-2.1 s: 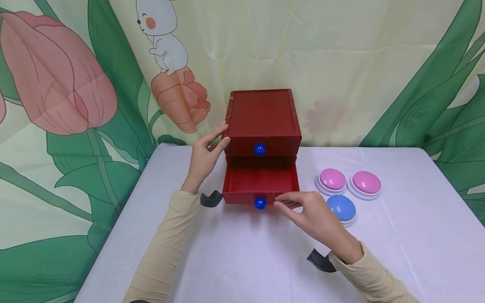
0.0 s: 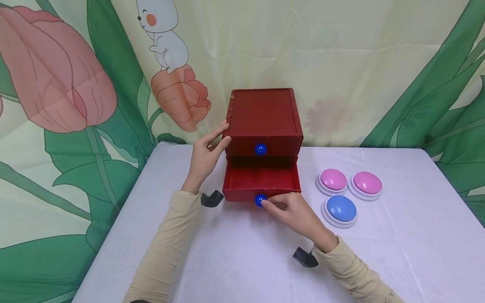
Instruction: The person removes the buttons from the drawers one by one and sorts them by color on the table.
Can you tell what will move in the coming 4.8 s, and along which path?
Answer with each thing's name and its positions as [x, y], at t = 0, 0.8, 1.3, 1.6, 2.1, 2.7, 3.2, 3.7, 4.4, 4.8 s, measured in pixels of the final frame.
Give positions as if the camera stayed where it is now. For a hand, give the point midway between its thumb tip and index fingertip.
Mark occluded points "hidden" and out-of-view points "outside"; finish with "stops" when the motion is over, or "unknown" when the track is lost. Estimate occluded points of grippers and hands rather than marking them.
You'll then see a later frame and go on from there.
red drawer with blue knob: [261, 184] [263, 183] [262, 179] [262, 178] [262, 174] [262, 170] [262, 167] stops
right hand: [263, 207] [265, 201] [263, 195] [263, 192] [263, 187] [263, 179] [263, 173] [264, 170] [270, 175] [267, 182]

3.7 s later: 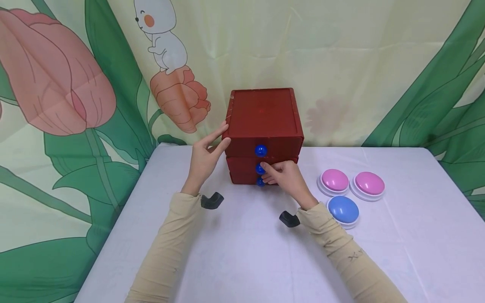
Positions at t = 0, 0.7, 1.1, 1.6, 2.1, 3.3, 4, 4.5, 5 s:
red drawer with blue knob: [261, 178] [261, 178] [261, 178] [262, 178] [262, 179] [261, 183] [261, 188] [262, 191] [261, 194]
right hand: [264, 171] [271, 176] [268, 183] [264, 185] [263, 186] [262, 197] [262, 204] [263, 211] [263, 215]

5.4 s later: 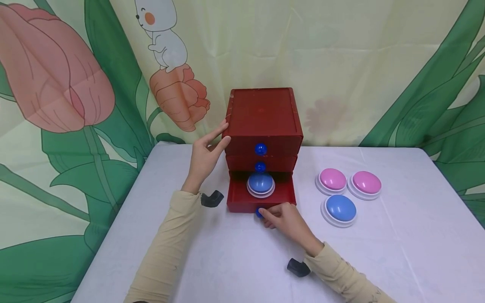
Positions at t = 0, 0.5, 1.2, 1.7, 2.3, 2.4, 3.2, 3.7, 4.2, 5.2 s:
right hand: [262, 218] [262, 221] [262, 222] [265, 218] [268, 208] [268, 205] [265, 192] [261, 188] stops

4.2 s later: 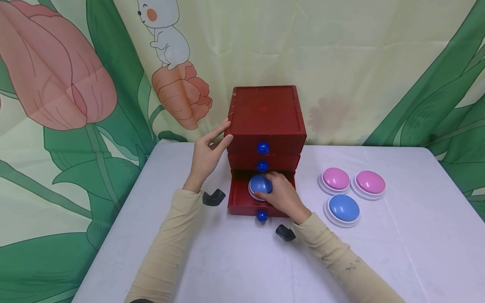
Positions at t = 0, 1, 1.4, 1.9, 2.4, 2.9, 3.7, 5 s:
blue button with white base: [261, 187] [262, 187] [262, 188] [266, 188] [270, 188] [279, 187] [302, 185] [347, 188]
right hand: [261, 186] [262, 187] [263, 187] [266, 187] [271, 188] [280, 188] [303, 186] [350, 188]

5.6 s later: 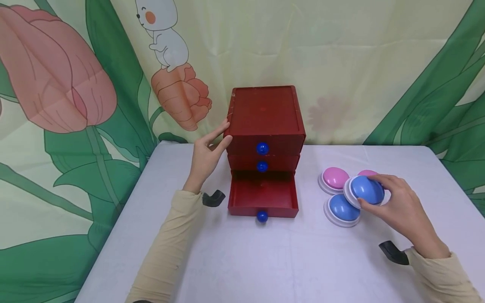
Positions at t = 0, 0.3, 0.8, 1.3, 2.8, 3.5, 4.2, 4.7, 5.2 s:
blue button with white base: [365, 191] [372, 193] [379, 199] [383, 208] [382, 212] stops
right hand: [368, 191] [373, 194] [381, 200] [385, 208] [383, 207] [365, 195] [341, 198] [317, 206] [301, 215]

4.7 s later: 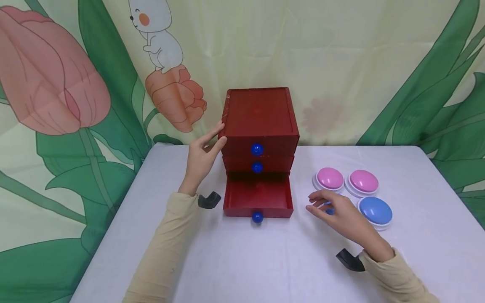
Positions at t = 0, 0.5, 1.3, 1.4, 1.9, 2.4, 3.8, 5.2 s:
right hand: [311, 206] [295, 215] [276, 224] [274, 224] [268, 224] [263, 224] [260, 219] [259, 210]

